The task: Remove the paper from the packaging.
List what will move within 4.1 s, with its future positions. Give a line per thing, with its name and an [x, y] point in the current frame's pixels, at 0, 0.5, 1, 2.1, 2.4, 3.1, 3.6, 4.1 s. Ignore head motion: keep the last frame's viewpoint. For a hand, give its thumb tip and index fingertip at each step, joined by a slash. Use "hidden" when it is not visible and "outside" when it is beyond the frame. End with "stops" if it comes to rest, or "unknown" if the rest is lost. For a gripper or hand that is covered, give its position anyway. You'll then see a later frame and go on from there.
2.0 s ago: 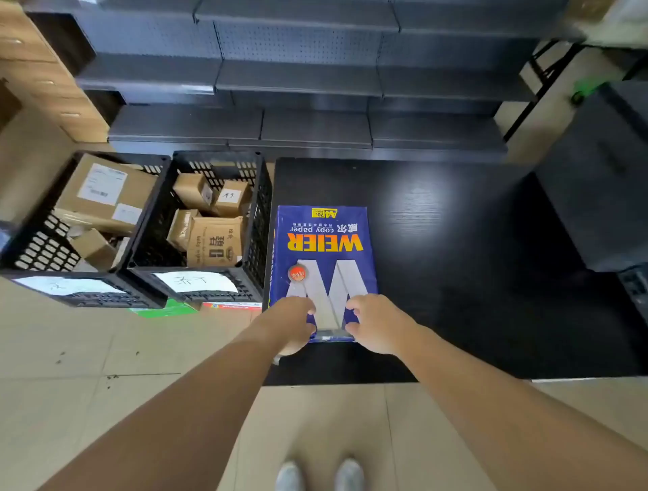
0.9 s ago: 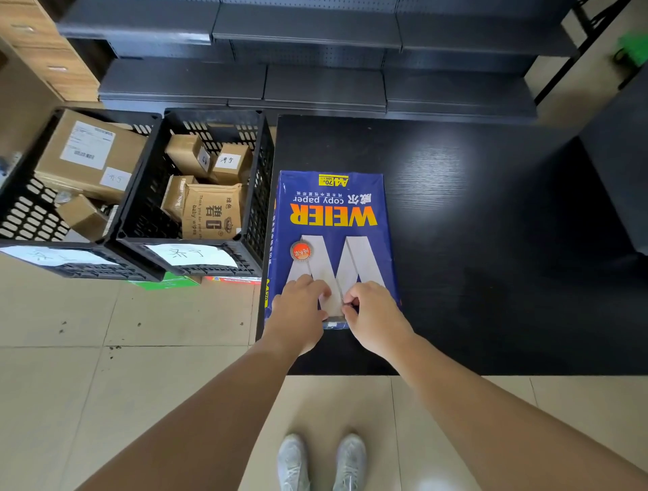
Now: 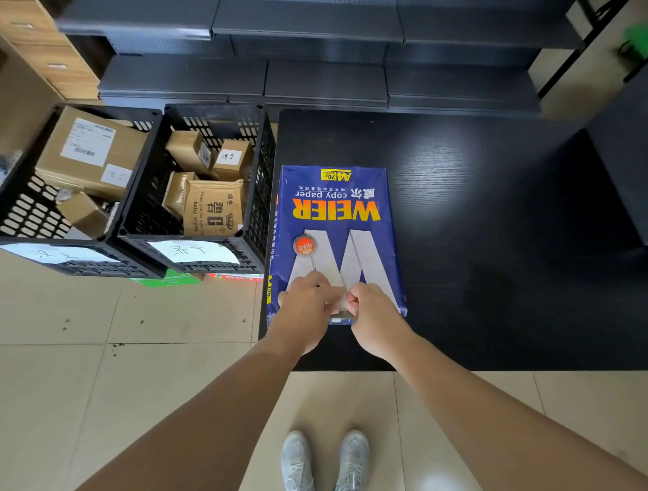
left hand: [329, 302]/[344, 296] [330, 296]/[335, 305] [330, 334]/[338, 342] [335, 342]/[338, 316] [341, 343]/[337, 299] [339, 341]/[337, 300] [342, 343]/[337, 301] [358, 348]/[340, 304]
right hand: [352, 315]/[347, 301] [351, 303]/[346, 304] [356, 344]/[354, 355] [350, 344]/[362, 337] [385, 327]/[390, 324] [402, 318]/[399, 335] [402, 315]/[405, 344] [400, 315]/[394, 328]

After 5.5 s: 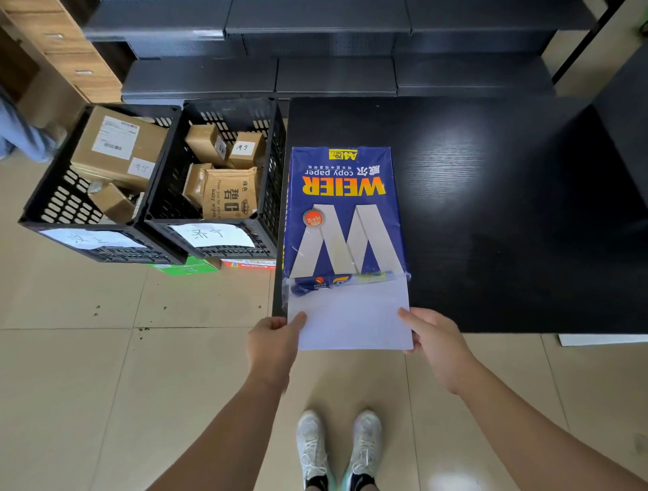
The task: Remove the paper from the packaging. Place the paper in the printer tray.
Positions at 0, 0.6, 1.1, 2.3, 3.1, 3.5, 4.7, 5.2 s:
stack of white paper sheets: [349, 312] [352, 330] [363, 380] outside hidden hidden outside outside
left hand: [302, 312]/[293, 326] [317, 344]/[313, 343] [322, 422]/[313, 404] outside unknown
right hand: [399, 312]/[395, 315] [393, 341]/[387, 341] [422, 415]/[412, 414] outside unknown

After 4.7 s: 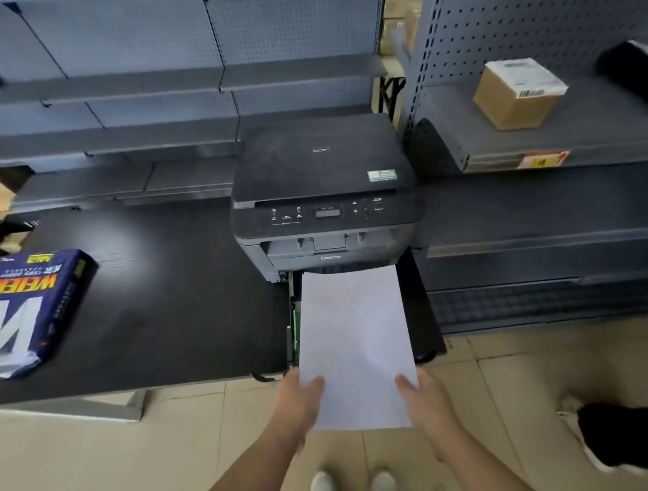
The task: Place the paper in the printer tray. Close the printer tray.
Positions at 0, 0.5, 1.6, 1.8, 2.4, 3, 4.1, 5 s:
stack of white paper sheets: [354, 346] [350, 327] [341, 310] stops
left hand: [318, 380]/[321, 372] [315, 352]/[319, 349] [312, 324]/[312, 323] [313, 321]/[309, 321] [304, 338]/[303, 334] [295, 335]/[293, 329] [293, 334]/[293, 329] [289, 335]/[292, 329]
right hand: [400, 381]/[393, 373] [390, 345]/[384, 343] [374, 314]/[371, 316] [370, 310]/[371, 318] [382, 332]/[387, 343] [387, 324]/[393, 323] [392, 330]/[400, 335] [391, 330]/[397, 336]

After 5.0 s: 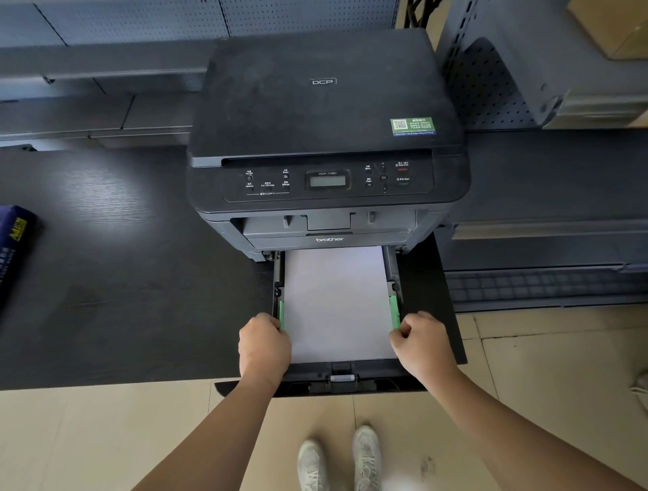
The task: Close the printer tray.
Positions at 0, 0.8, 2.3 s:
black printer paper tray: [338, 321] [338, 321] [330, 254]
left hand: [272, 335]/[276, 325] [266, 411]/[219, 366] [270, 257]/[251, 244]
right hand: [401, 335]/[408, 344] [414, 412]/[442, 363] [397, 253]/[407, 244]

